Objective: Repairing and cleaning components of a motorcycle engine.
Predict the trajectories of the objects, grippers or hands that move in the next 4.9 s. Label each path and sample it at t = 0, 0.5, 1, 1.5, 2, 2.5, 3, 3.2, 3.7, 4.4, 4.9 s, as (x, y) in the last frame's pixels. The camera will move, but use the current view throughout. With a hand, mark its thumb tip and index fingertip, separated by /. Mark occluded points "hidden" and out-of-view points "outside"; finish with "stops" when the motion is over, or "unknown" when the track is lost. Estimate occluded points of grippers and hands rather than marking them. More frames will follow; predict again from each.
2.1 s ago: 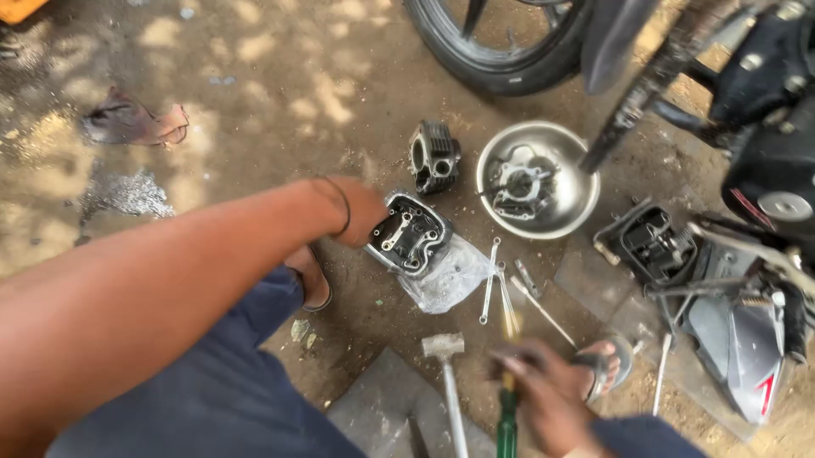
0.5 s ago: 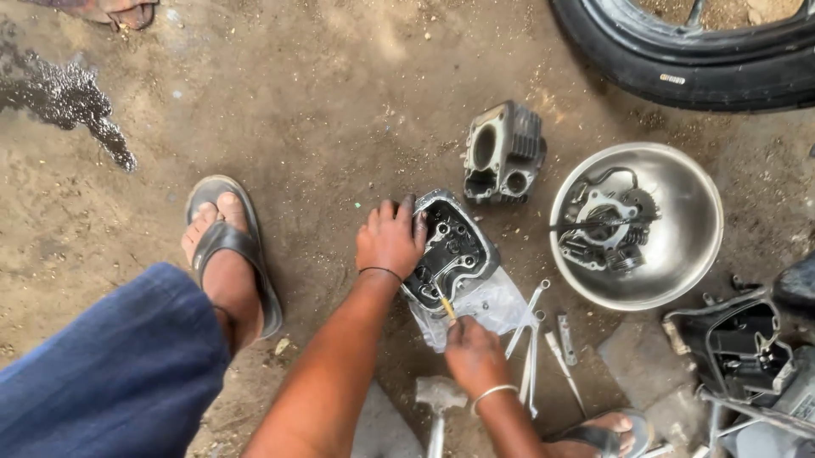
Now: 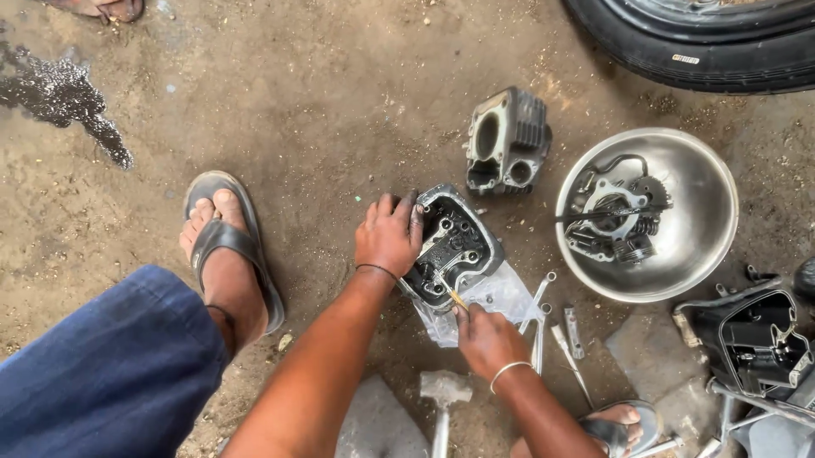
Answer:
engine cylinder head: (448, 248) (449, 248) (449, 244) (450, 240) (439, 254) (439, 262) (443, 265) (442, 263) (443, 269) (439, 257) (440, 262)
green-handled screwdriver: (475, 323) (482, 323) (475, 320) (477, 323) (485, 330) (477, 340) (465, 332) (464, 332) (468, 341) (502, 280) (474, 231)
left hand: (417, 218)/(411, 193) (416, 212)/(411, 193) (416, 207)/(406, 188) (418, 204)/(408, 190) (402, 204)/(393, 205) (417, 204)/(402, 210) (424, 207)/(405, 214) (424, 207)/(405, 215) (422, 211)/(406, 215) (413, 201)/(404, 209) (417, 199)/(410, 207)
right hand: (459, 312)/(469, 320) (466, 315)/(474, 317) (461, 312)/(472, 321) (460, 311)/(472, 323) (468, 324)/(479, 326) (473, 332)/(477, 337) (456, 323)/(464, 337) (452, 322)/(464, 341) (456, 333)/(466, 341) (473, 278)/(502, 289) (443, 251)/(485, 250)

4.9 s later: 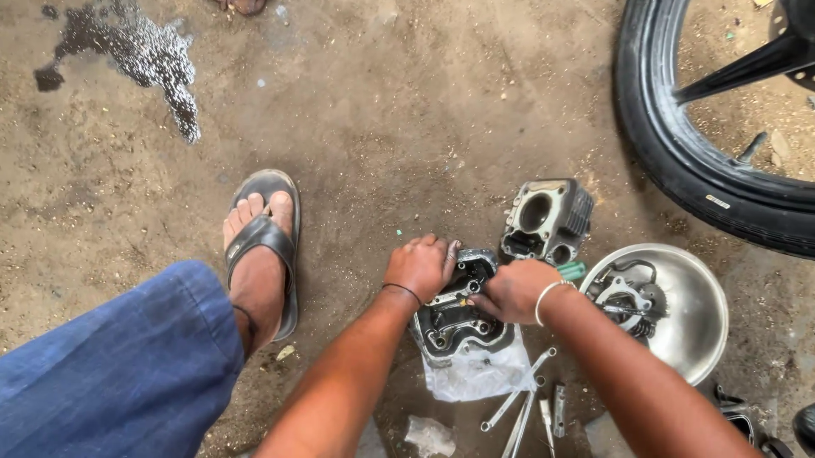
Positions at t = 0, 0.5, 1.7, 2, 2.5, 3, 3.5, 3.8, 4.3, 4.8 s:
engine cylinder head: (461, 309) (454, 324) (494, 384) (498, 385) (518, 361) (490, 382) (498, 396) stops
green-handled screwdriver: (503, 290) (519, 342) (461, 433) (465, 438) (527, 427) outside (500, 430) (499, 434) (499, 426) (493, 419)
left hand: (456, 247)/(444, 251) (486, 271)/(463, 269) (552, 388)/(531, 349) (538, 377)/(533, 345) (582, 355)/(585, 335) (528, 360)/(524, 353) (483, 350)/(469, 327) (493, 343)/(477, 327) (490, 343)/(477, 325) (484, 347)/(469, 341)
right hand: (472, 301)/(508, 310) (490, 335)/(504, 343) (450, 400)/(443, 408) (462, 401)/(465, 400) (514, 401)/(503, 407) (540, 451)/(541, 438) (504, 429)/(497, 434) (507, 431)/(496, 426) (510, 423)/(484, 439) (502, 415)/(484, 420)

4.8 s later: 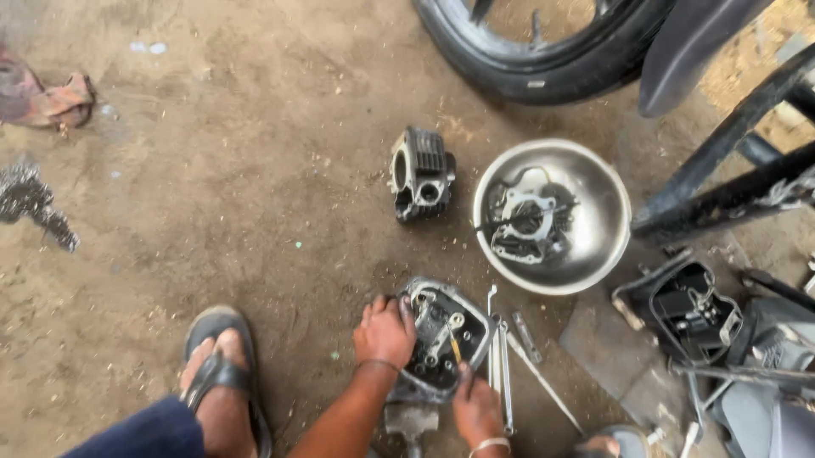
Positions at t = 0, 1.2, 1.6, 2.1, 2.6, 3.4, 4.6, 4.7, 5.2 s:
green-handled screwdriver: (462, 369) (463, 368) (469, 370) (472, 368) (475, 363) (473, 365) (485, 360) (486, 363) (504, 347)
right hand: (464, 360)/(459, 376) (462, 356)/(475, 375) (470, 360)/(480, 377) (471, 355)/(475, 391) (478, 363)/(477, 359) (471, 362)/(477, 393) (489, 359)/(495, 389) (487, 359)/(495, 387) (497, 339)/(518, 377)

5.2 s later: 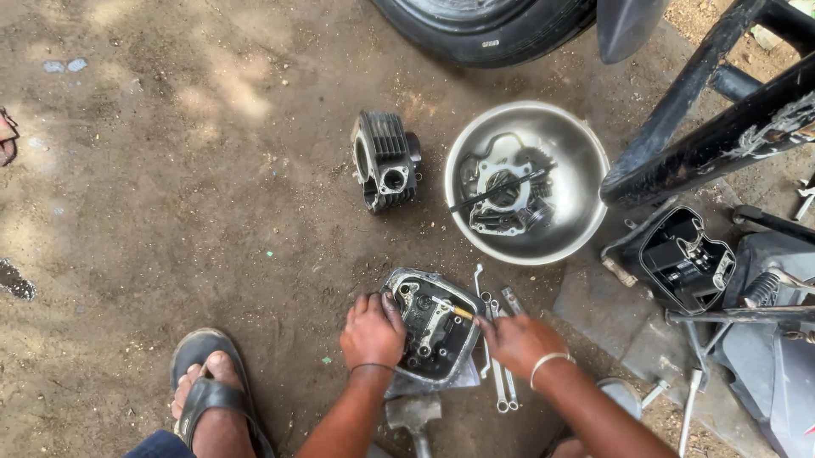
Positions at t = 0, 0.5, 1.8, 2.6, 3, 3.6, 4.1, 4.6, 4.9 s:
green-handled screwdriver: (486, 323) (475, 351) (469, 342) (469, 346) (468, 347) (464, 347) (465, 350) (472, 336) (470, 335)
left hand: (388, 297)/(379, 298) (386, 299)/(377, 295) (430, 317)/(378, 300) (432, 322)/(380, 299) (431, 322)/(377, 296) (433, 324)/(377, 296) (430, 319)/(379, 297) stops
right hand: (477, 316)/(504, 352) (467, 350)/(498, 371) (466, 336)/(484, 375) (465, 340)/(483, 376) (464, 341)/(483, 374) (462, 343)/(473, 373) (462, 345)/(480, 383) (467, 331)/(486, 364) (464, 331)/(486, 363)

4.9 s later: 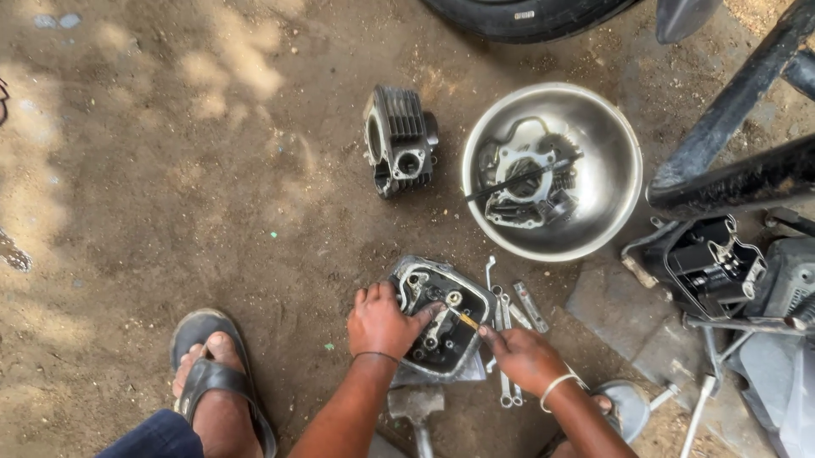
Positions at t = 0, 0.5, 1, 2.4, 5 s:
engine cylinder head: (438, 318) (433, 324) (444, 318) (436, 328) (455, 291)
green-handled screwdriver: (486, 332) (483, 329) (492, 368) (578, 327) hidden
left hand: (443, 312)/(388, 293) (436, 314)/(381, 295) (439, 308)/(394, 293) (409, 303)/(385, 307) (418, 293)/(396, 273)
right hand: (480, 328)/(502, 363) (482, 323)/(484, 336) (491, 368)/(493, 385) (540, 290)/(519, 293) (568, 292)/(557, 281)

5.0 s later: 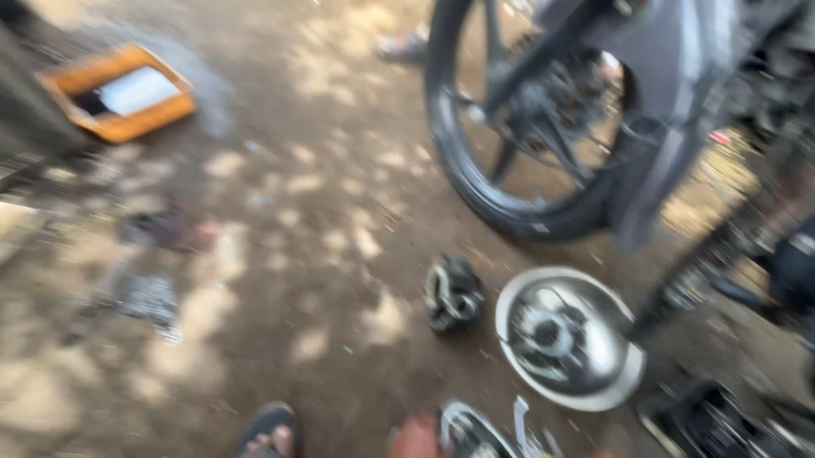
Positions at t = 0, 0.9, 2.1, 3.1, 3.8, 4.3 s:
engine cylinder head: (474, 435) (465, 454) outside outside outside outside
left hand: (441, 430)/(424, 410) (450, 421)/(430, 414) (443, 433)/(425, 436) outside outside outside
right hand: outside/(572, 451) outside/(590, 438) outside outside outside outside

